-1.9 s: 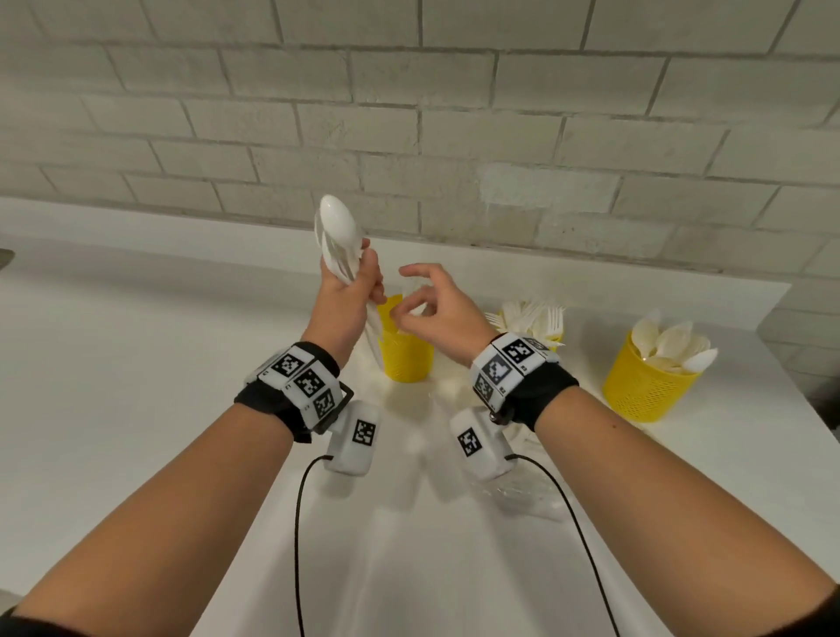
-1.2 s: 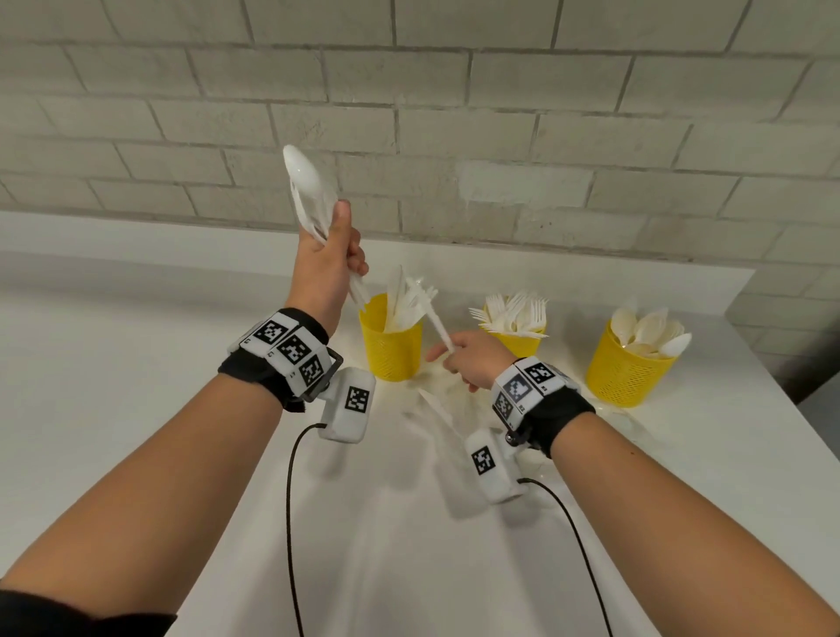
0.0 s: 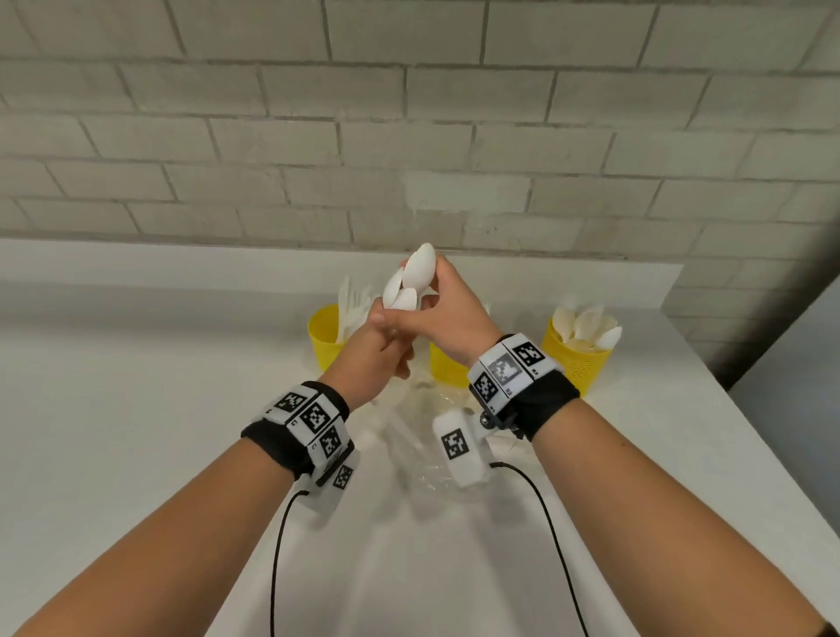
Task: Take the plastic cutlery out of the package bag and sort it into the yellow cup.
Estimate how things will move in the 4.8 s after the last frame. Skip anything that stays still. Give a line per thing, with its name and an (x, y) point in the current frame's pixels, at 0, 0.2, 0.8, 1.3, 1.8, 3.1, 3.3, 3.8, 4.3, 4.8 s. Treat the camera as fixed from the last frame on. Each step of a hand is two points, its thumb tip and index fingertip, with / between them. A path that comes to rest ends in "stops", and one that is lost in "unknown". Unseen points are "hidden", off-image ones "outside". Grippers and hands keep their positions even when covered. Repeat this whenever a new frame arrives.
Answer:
clear plastic package bag: (423, 440) (423, 440) (423, 440) (423, 440) (423, 440) (463, 460) (462, 463) (462, 454) (459, 445) (468, 445)
bunch of white plastic spoons: (407, 292) (480, 299) (636, 274) (588, 317) (579, 321) (576, 327) stops
left hand: (410, 324)/(412, 312) (489, 338)/(485, 307) (566, 367)/(556, 330) (577, 350)/(558, 332) (551, 355)/(552, 341) (415, 413)/(406, 395) (427, 393)/(422, 376) (431, 434)/(411, 402) (405, 473)/(393, 376) (401, 468)/(392, 377)
right hand: (375, 314)/(401, 270) (434, 317)/(447, 292) (611, 256)/(619, 273) (563, 313)/(579, 305) (570, 327)/(585, 313) (445, 452)/(444, 430) (441, 412)/(433, 413) (489, 442)/(480, 424) (486, 479)/(467, 428) (521, 478)/(497, 431)

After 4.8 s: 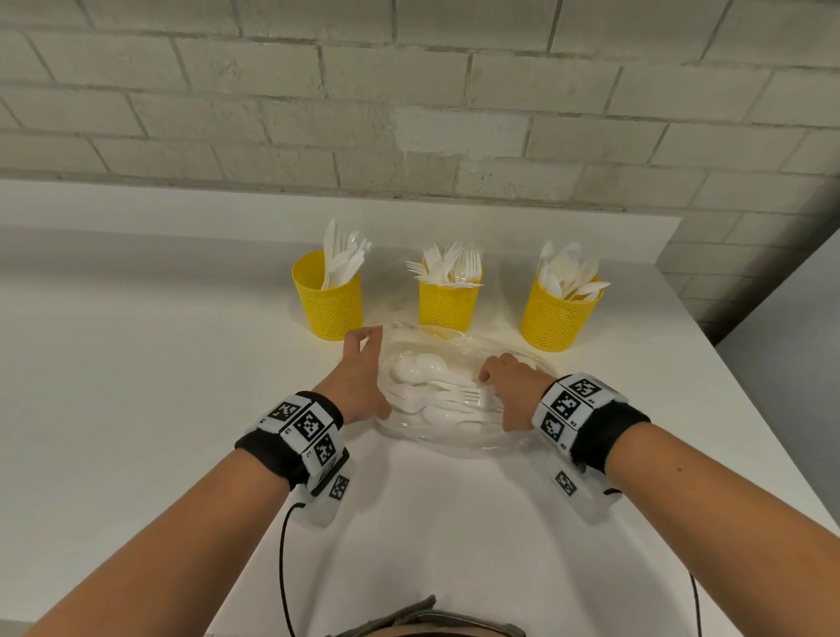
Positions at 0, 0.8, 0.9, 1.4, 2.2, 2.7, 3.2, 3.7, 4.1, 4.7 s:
clear plastic package bag: (453, 390) (442, 384) (442, 386) (438, 387) (428, 390) stops
bunch of mixed white plastic cutlery: (444, 397) (434, 397) (435, 396) (434, 374) (437, 287) (411, 294) (380, 311) (380, 327) (376, 319) (375, 293)
left hand: (387, 414)/(379, 326) (390, 413)/(375, 326) (390, 413)/(376, 325) (380, 403)/(367, 322) (443, 341)/(432, 298) (414, 341)/(412, 298) (421, 329)/(401, 302) (411, 341)/(402, 323) (410, 322)/(405, 318) (418, 288)/(422, 279)
right hand: (505, 423)/(483, 379) (451, 426)/(449, 365) (451, 421)/(450, 372) (448, 392)/(459, 371) (411, 293)/(405, 301) (361, 317)/(391, 294) (379, 242)/(368, 270) (390, 277)/(364, 278) (424, 245)/(401, 246) (401, 253)/(421, 244)

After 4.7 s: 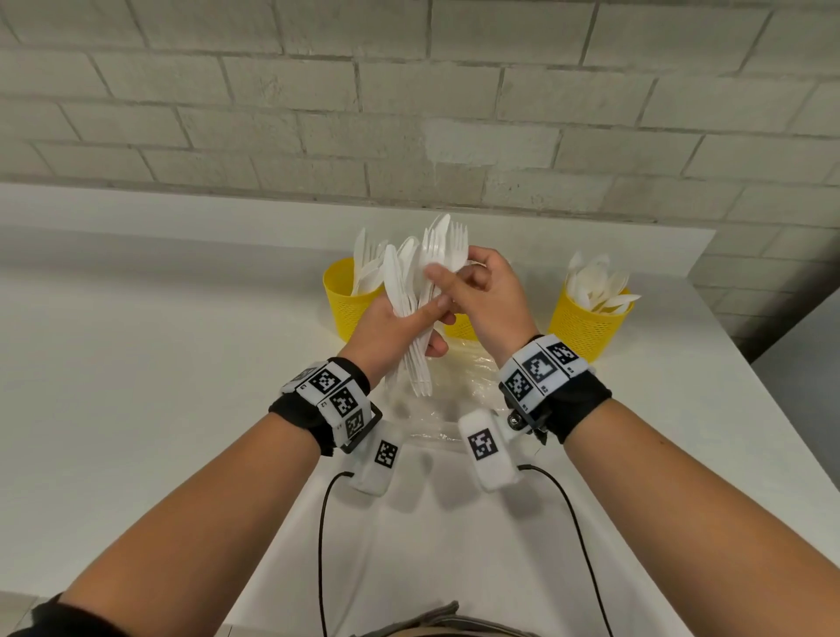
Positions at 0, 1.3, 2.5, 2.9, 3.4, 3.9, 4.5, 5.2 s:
bunch of mixed white plastic cutlery: (416, 302) (417, 286) (411, 279) (409, 274) (403, 274) (380, 269) (353, 245) (296, 247)
white plastic fork: hidden (480, 277) (524, 180) (489, 256) hidden hidden hidden hidden
white plastic knife: hidden hidden hidden hidden hidden (451, 243) (394, 242) (403, 206)
white plastic knife: hidden hidden hidden hidden hidden hidden (359, 249) (374, 221)
left hand: (448, 297)/(452, 288) (442, 291)/(451, 285) (437, 270)/(438, 289) (437, 275)/(441, 281) (434, 277)/(432, 276) (406, 266)/(406, 275) (385, 278)/(359, 251) (327, 250)/(308, 253)
right hand: (433, 262)/(452, 253) (448, 248)/(454, 256) (518, 173)/(492, 176) (484, 260)/(494, 221) (456, 232)/(456, 248) (469, 209)/(469, 210) (340, 260)/(364, 255) (366, 199)/(390, 203)

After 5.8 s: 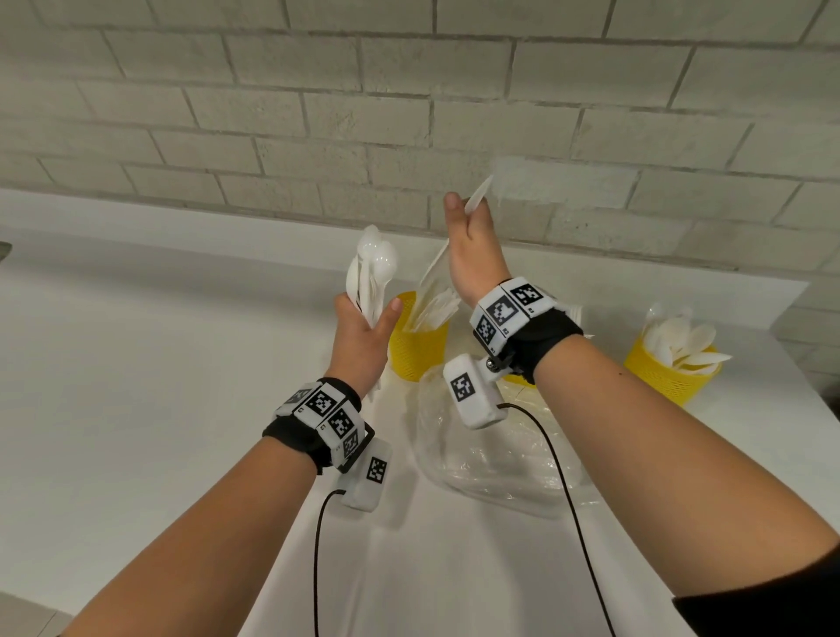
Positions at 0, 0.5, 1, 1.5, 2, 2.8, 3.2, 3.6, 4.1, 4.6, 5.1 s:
clear plastic package bag: (488, 452) (488, 452) (488, 452) (488, 452) (488, 452) (488, 452) (488, 452) (488, 452) (488, 452) (488, 452) (568, 471)
bunch of mixed white plastic cutlery: (370, 289) (369, 273) (368, 280) (361, 280) (389, 283) (637, 324) (762, 304) (749, 331) (688, 342) stops
white plastic knife: hidden (369, 282) (410, 273) (430, 276) hidden hidden hidden hidden hidden hidden hidden
left hand: (395, 295)/(370, 301) (387, 295)/(369, 292) (414, 300)/(372, 294) (379, 292)/(368, 297) (402, 299)/(397, 273) (646, 372)/(662, 353) (709, 390)/(683, 360) (682, 379)/(661, 363) (684, 380)/(664, 366) (626, 378)/(628, 365) (443, 420)/(416, 406)
right hand: (449, 198)/(444, 212) (375, 271)/(396, 284) (441, 235)/(428, 226) (454, 233)/(442, 230) (424, 258)/(414, 225) (596, 332)/(610, 314) (749, 270)/(775, 295) (727, 312)/(745, 328) (688, 333)/(698, 301) (691, 355)/(671, 350) (612, 445)/(620, 437)

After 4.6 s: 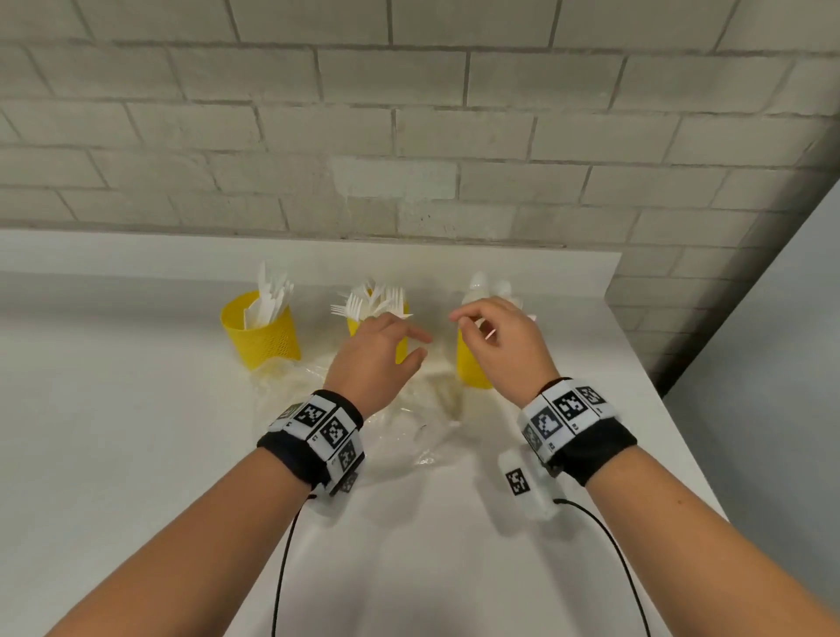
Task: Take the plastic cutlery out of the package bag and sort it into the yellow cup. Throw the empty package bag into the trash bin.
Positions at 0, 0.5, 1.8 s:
clear plastic package bag: (374, 423) (326, 432) (315, 429)
left hand: (422, 349)/(428, 338) (273, 411)/(250, 401) (263, 426)/(269, 396)
right hand: (461, 321)/(448, 319) (425, 413)/(432, 405) (483, 417)/(469, 385)

